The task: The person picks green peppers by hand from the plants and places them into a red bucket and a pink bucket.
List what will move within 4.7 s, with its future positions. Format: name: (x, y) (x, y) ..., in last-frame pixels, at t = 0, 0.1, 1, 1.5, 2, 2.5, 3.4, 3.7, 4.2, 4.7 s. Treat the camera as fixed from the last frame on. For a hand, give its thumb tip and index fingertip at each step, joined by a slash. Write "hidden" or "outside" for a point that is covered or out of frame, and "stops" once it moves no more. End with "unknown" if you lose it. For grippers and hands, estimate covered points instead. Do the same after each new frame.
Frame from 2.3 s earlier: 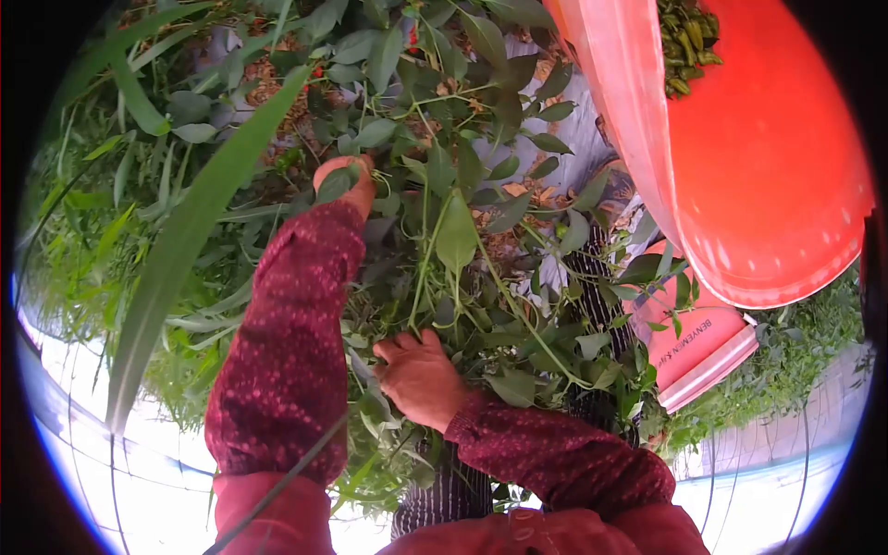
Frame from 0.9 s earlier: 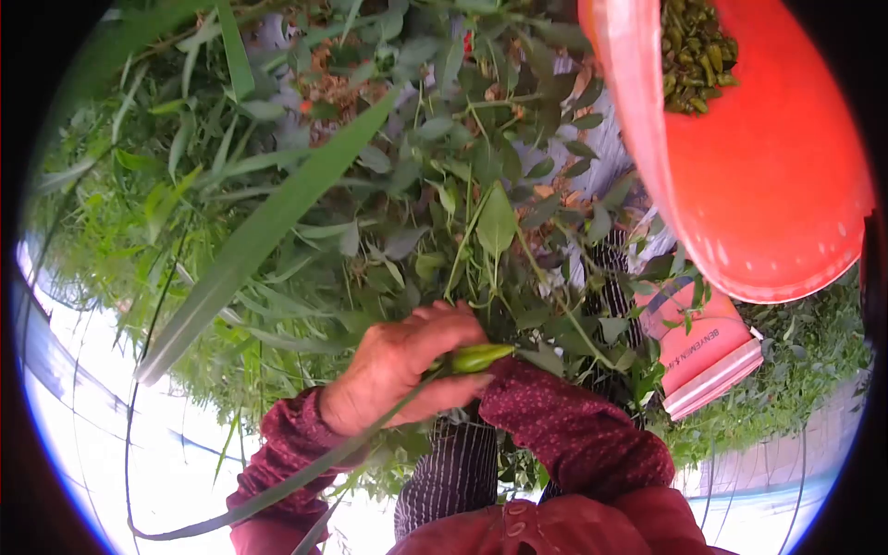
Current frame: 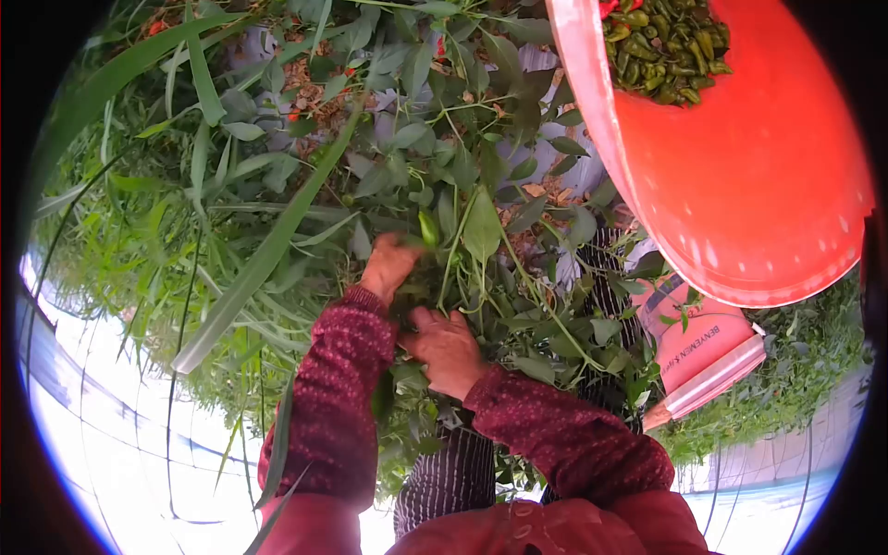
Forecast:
long green pepper: (427, 229) (434, 259) hidden hidden hidden hidden hidden hidden hidden hidden
left hand: (422, 242)/(408, 237) (411, 259)/(410, 249) (359, 351)/(363, 326) (379, 333)/(393, 312) (371, 401)/(376, 378) (357, 353)/(362, 332) (388, 381)/(398, 375) (360, 357)/(359, 351) (382, 403)/(379, 399) (369, 201)/(364, 197)
right hand: (419, 363)/(405, 342) (419, 363)/(403, 337) (380, 347)/(373, 321) (395, 375)/(384, 355) (407, 371)/(400, 364) (387, 338)/(381, 316) (412, 375)/(410, 367) (389, 366)/(385, 334) (408, 378)/(408, 370) (407, 383)/(418, 386)

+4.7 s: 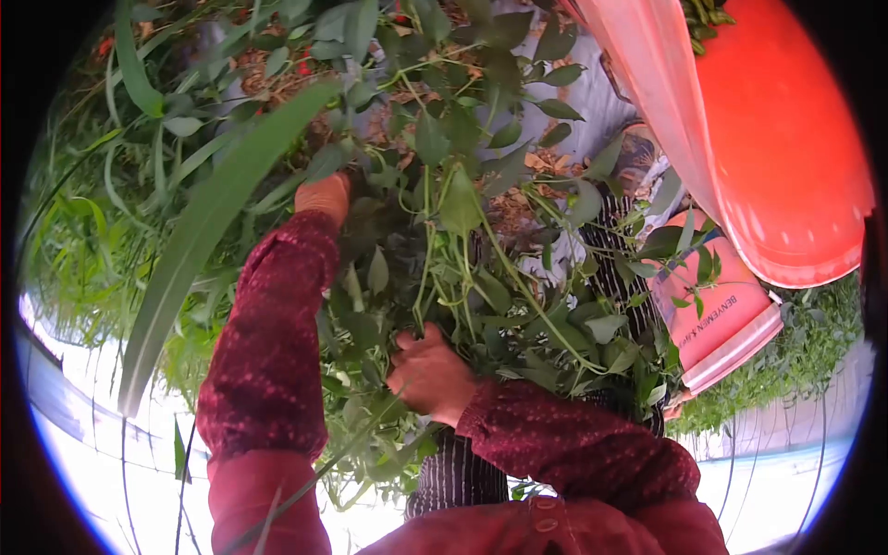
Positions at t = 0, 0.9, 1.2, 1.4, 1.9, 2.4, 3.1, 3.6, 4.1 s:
pointed green pepper: hidden hidden hidden hidden (282, 168) (318, 257) hidden hidden hidden
left hand: (343, 191)/(338, 187) (330, 236)/(319, 224) (290, 144)/(288, 132) (294, 176)/(298, 158) (280, 191)/(274, 172) (323, 278)/(310, 249) unknown
right hand: (400, 390)/(413, 392) (395, 388)/(401, 383) (400, 387)/(405, 386) (397, 390)/(403, 389) (398, 385)/(401, 380) (398, 399)/(400, 387) (394, 403)/(396, 390) (392, 387)/(394, 388) (388, 388)/(388, 385)

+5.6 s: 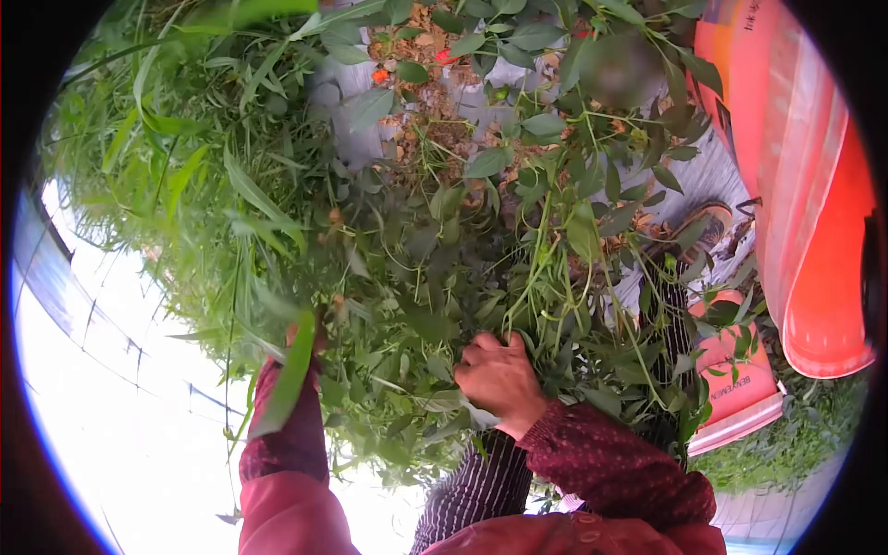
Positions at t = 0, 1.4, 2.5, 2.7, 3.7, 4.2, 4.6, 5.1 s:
left hand: (326, 322)/(324, 304) (560, 417)/(579, 399) (348, 198)/(358, 178) (372, 182)/(380, 161) (421, 274)/(429, 268) (486, 308)/(459, 275) (503, 339)/(497, 321) (460, 358)/(459, 342)
right hand: (470, 385)/(473, 385) (481, 365)/(469, 347) (484, 387)/(472, 369) (488, 387)/(464, 362) (477, 377)/(476, 353) (511, 331)/(511, 280) (508, 361)/(501, 334) (482, 398)/(469, 351)

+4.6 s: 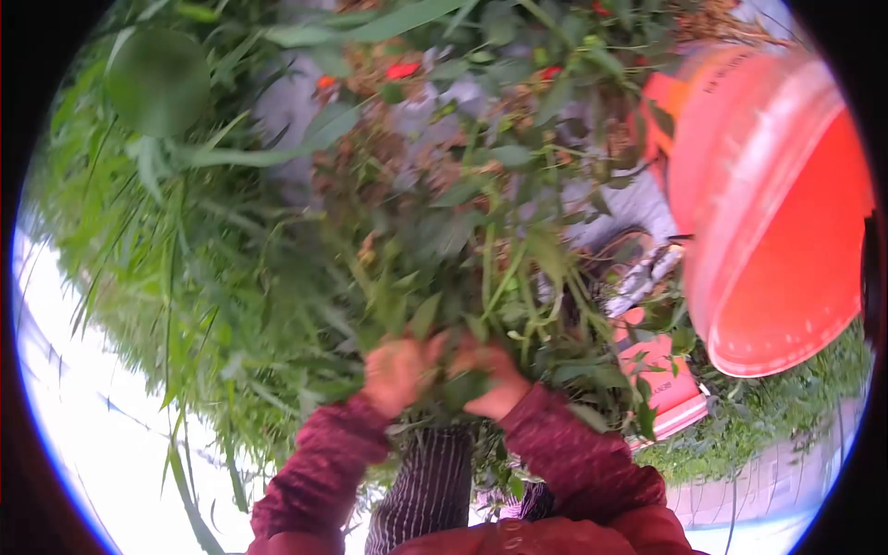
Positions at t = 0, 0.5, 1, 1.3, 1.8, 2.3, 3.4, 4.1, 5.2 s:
red bucket: (766, 208) (766, 208) (766, 208) (766, 208) (766, 208) (766, 208) (766, 208) (757, 192) hidden
small green pepper: hidden (630, 53) (630, 53) (630, 53) (630, 53) (630, 53) (678, 256) hidden hidden
left hand: (435, 355)/(426, 337) (381, 375)/(379, 359) (363, 393)/(362, 371) (575, 191)/(597, 138) (568, 78)/(568, 51) (550, 124)/(562, 93) (522, 119)/(541, 62) (812, 140)/(783, 92) unknown
right hand: (444, 376)/(434, 350) (431, 413)/(414, 366) (437, 414)/(419, 380) (427, 406)/(413, 381) (425, 408)/(411, 380) (661, 181)/(694, 105) (602, 213)/(624, 158) (808, 388)/(840, 368) unknown

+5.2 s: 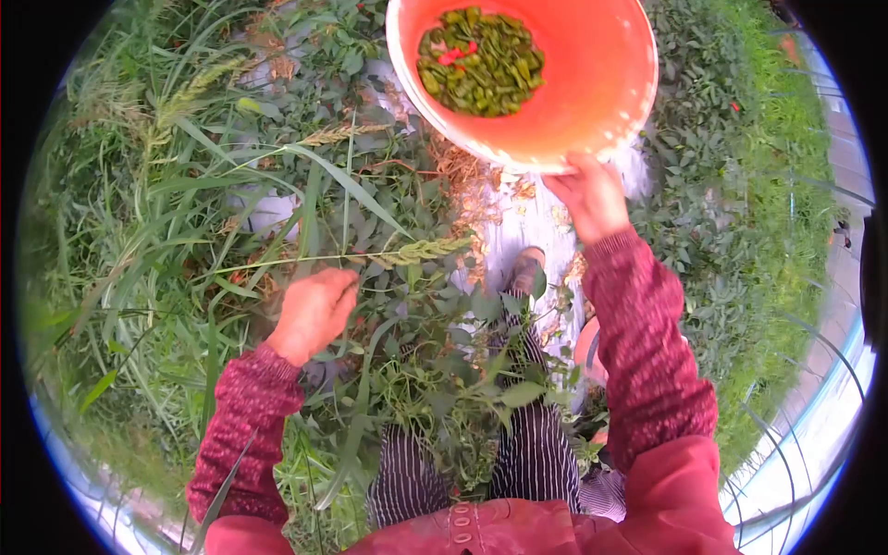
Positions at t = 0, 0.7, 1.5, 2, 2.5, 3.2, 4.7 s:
red bucket: (520, 76) (458, 68) (460, 118) (460, 118) (460, 118) (460, 118) hidden
left hand: (352, 295)/(353, 278) (414, 191)/(406, 180) (513, 178)/(511, 193) (392, 277)/(404, 248) (358, 317)/(365, 300) (382, 317)/(386, 305) (430, 318)/(440, 309)
right hand: (574, 152)/(564, 145) (542, 94)/(525, 97) (533, 191)/(519, 186) (520, 218)/(506, 213) (463, 298)/(453, 294) (359, 294)/(359, 291) (471, 360)/(464, 345)

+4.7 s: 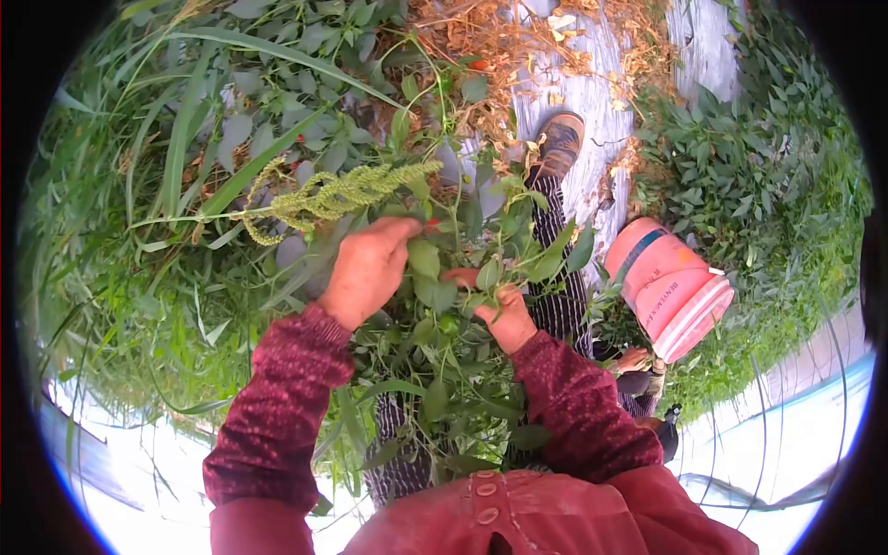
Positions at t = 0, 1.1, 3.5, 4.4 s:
left hand: (399, 247)/(416, 231) (447, 321)/(437, 297) (389, 190)/(383, 191) (100, 203)/(116, 179)
right hand: (464, 305)/(455, 282) (492, 253)/(498, 216) (505, 217)/(502, 203) (351, 252)/(336, 226)

